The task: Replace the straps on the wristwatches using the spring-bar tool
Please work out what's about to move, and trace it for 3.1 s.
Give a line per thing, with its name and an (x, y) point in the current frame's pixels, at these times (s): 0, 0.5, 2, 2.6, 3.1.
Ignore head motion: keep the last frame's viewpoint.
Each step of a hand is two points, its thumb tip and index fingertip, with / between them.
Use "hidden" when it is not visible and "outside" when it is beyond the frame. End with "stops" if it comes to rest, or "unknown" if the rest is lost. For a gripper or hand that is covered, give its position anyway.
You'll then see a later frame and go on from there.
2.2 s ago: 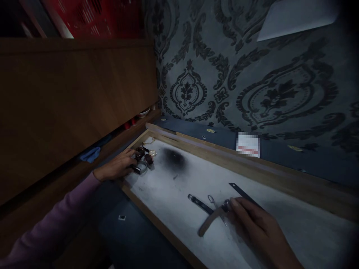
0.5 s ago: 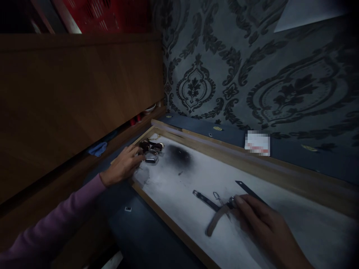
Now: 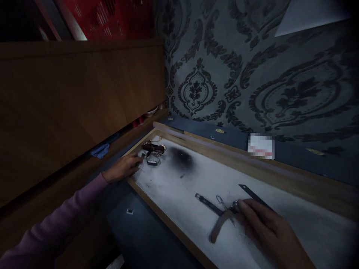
smartwatch with grey band: (153, 158) (153, 158) (154, 145) (169, 156) (173, 157)
left hand: (137, 167)/(142, 165) (130, 160)/(135, 160) (158, 140)/(149, 147) (165, 160)/(164, 162) (162, 160)/(166, 160)

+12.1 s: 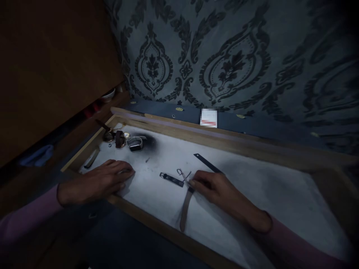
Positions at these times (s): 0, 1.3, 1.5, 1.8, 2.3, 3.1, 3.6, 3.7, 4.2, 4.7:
thin metal spring-bar tool: (186, 179) (185, 171) (185, 164) (182, 161) (180, 163) (179, 160) stops
left hand: (127, 184)/(136, 178) (153, 160)/(167, 161) (152, 161)/(168, 162) (153, 162)/(168, 163) (156, 161)/(169, 163) (154, 161)/(166, 163) stops
right hand: (190, 180)/(195, 191) (184, 171)/(186, 172) (184, 163)/(189, 163) (182, 160)/(186, 161) (184, 163)/(180, 165) (184, 161)/(182, 165) (185, 160)/(182, 164) (185, 160)/(182, 164) (183, 160)/(179, 165) (183, 160)/(179, 164)

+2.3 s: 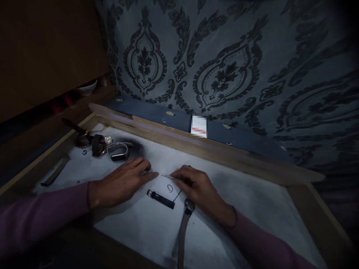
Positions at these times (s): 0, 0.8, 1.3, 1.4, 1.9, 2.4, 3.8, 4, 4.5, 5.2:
thin metal spring-bar tool: (170, 177) (169, 175) (170, 174) (170, 175) (168, 174) (167, 174) (166, 175) (166, 176) (166, 175) (164, 182)
left hand: (142, 176)/(157, 177) (140, 175)/(154, 178) (140, 175)/(155, 177) (139, 175)/(156, 177) (138, 176)/(153, 178) (137, 176)/(154, 178) (134, 175)/(157, 175) (135, 175)/(157, 176) (148, 173)/(156, 175) (150, 178)/(150, 186)
right hand: (175, 178)/(170, 180) (174, 176)/(172, 180) (176, 175)/(173, 179) (176, 175)/(172, 179) (174, 175)/(169, 180) (174, 175)/(169, 179) (173, 176)/(167, 180) (172, 176)/(166, 181) (173, 176)/(169, 180) (170, 181)/(167, 189)

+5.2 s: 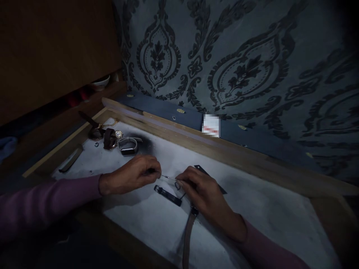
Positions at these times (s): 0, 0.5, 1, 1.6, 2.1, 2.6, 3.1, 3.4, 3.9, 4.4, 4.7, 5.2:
thin metal spring-bar tool: (172, 179) (173, 182) (192, 183) (235, 178) (230, 172) (225, 173) (219, 175) (218, 175) (233, 172) (237, 177) (236, 177) (231, 177)
left hand: (159, 173)/(158, 181) (159, 176)/(157, 185) (179, 177)/(172, 182) (213, 177)/(211, 182) (194, 176)/(207, 178) (193, 176)/(206, 179) (194, 176)/(205, 178) (194, 177)/(205, 178) (193, 176)/(205, 178) (191, 175)/(207, 179) (195, 178)/(209, 180) (182, 173)/(199, 179)
right hand: (179, 179)/(175, 186) (180, 183)/(178, 191) (193, 183)/(192, 188) (236, 176)/(228, 179) (225, 168)/(222, 176) (219, 169)/(218, 178) (216, 174)/(216, 183) (214, 174)/(215, 183) (228, 168)/(224, 175) (236, 172)/(230, 180) (233, 173)/(227, 180) (225, 173)/(222, 181)

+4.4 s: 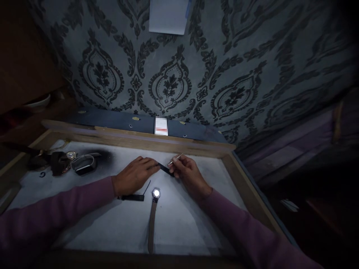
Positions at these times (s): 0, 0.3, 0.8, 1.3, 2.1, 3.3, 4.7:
round silver watch with tan strap: (156, 194) (156, 194) (156, 194) (156, 194) (156, 194) (158, 186) (154, 182)
black buckle strap: (131, 197) (131, 197) (131, 197) (131, 197) (134, 199) (141, 188) (143, 169)
thin metal spring-bar tool: (174, 160) (174, 160) (173, 161) (173, 162) (159, 171) (158, 174) hidden
left hand: (149, 171)/(161, 169) (152, 172)/(163, 170) (140, 172)/(154, 172) (140, 176)/(155, 174) (133, 193)/(134, 191) (142, 200)/(140, 193) (143, 173)/(144, 176)
right hand: (171, 157)/(172, 164) (171, 158)/(172, 165) (167, 160)/(169, 167) (167, 161)/(169, 167) (160, 177)/(157, 175) (161, 195)/(157, 186) (154, 184)/(151, 180)

